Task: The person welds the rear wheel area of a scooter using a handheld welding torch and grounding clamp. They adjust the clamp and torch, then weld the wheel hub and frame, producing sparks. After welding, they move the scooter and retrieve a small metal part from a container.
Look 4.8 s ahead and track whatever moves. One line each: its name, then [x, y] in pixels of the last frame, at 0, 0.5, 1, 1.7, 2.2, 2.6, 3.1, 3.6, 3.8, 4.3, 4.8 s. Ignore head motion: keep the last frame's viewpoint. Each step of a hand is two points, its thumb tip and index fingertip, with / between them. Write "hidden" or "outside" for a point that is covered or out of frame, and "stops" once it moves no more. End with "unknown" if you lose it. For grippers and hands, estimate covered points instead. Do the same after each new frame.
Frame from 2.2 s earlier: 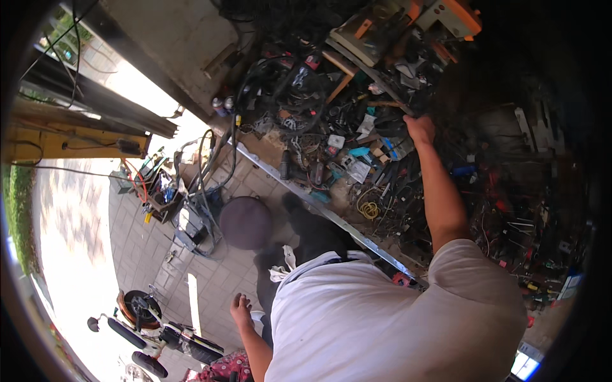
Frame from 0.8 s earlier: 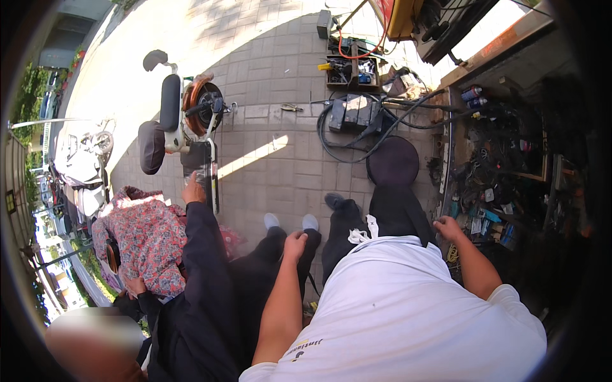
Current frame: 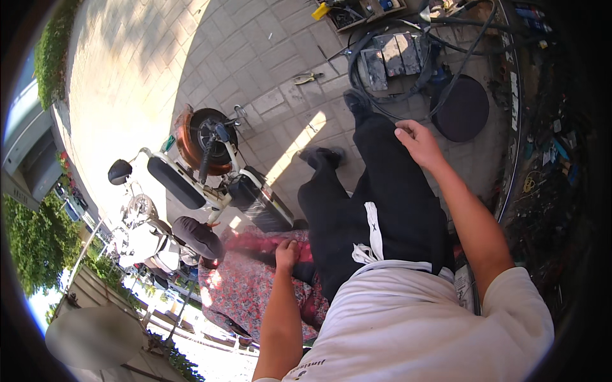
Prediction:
left hand: [294, 242]/[295, 239] [257, 161]/[259, 161] [326, 133]/[325, 126] [326, 122]/[326, 121] [305, 158]/[303, 155] [247, 158]/[247, 156] [193, 147]/[193, 146] [176, 113]/[176, 114] [207, 99]/[214, 97] [251, 83]/[248, 77] [334, 106]/[326, 94]
right hand: [396, 130]/[395, 126] [387, 137]/[388, 137] [335, 127]/[337, 123] [331, 124]/[331, 123] [335, 137]/[338, 134] [386, 157]/[390, 156] [355, 229]/[359, 230] [322, 248]/[324, 249] [298, 252]/[302, 252] unknown

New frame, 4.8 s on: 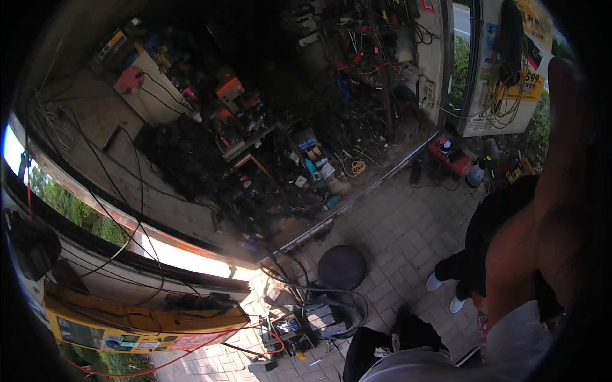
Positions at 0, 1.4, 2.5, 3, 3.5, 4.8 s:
left hand: [325, 364]/[322, 365] [336, 216]/[332, 218] [278, 115]/[269, 111] [280, 110]/[271, 107] [283, 112]/[275, 108] [287, 113]/[278, 108]
right hand: [563, 266]/[572, 157] [353, 37]/[352, 28] [332, 97]/[336, 97] [329, 88]/[331, 79] [319, 77]/[325, 75] [333, 80]/[338, 78]

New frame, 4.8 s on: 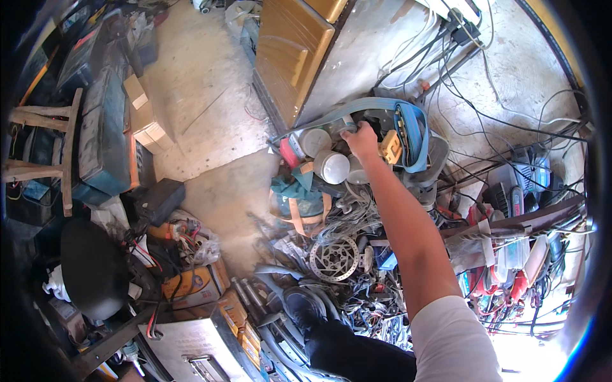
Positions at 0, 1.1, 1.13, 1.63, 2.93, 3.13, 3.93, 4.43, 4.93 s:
clear plastic jar of screws: [350, 129] [351, 189] [346, 225] hidden outside [299, 378] [299, 377] [300, 380] outside
round translucent jar lid: hidden [363, 205] [357, 237] outside [302, 372] [296, 366] [297, 367] [300, 371] [313, 350]
right hand: [343, 131]/[359, 126] [372, 181]/[358, 184] [376, 210]/[356, 209] outside [309, 375]/[295, 361] [296, 369]/[290, 350] [302, 374]/[292, 354] [308, 376]/[296, 362] [320, 358]/[304, 336]

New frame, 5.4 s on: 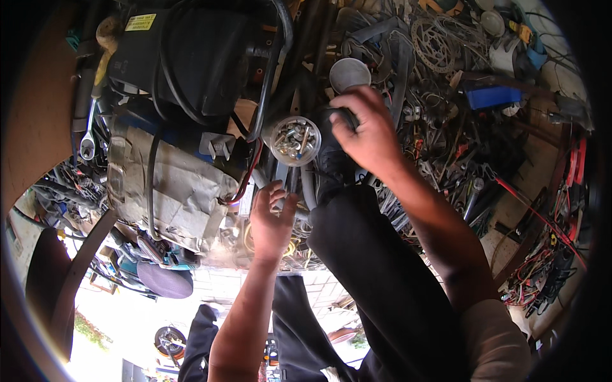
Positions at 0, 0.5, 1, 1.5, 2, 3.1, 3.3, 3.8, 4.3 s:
round translucent jar lid: [350, 75] [350, 75] [350, 75] [339, 83] [330, 95] [321, 109] [322, 112] [318, 120] [317, 118]
left hand: [293, 198]/[278, 185] [296, 156]/[269, 132] [290, 142]/[274, 128] [290, 142]/[277, 135] [287, 139]/[276, 124] [285, 151]/[280, 138] [268, 188]/[267, 180] [274, 193]/[271, 185] [289, 168]/[279, 155]
right hand: [336, 119]/[338, 105] [309, 151]/[298, 134] [305, 146]/[305, 136] [346, 85]/[353, 71] [333, 112]/[336, 96] [325, 111]/[327, 103] [322, 119]/[326, 107] [317, 141]/[323, 119] [315, 140]/[320, 120]

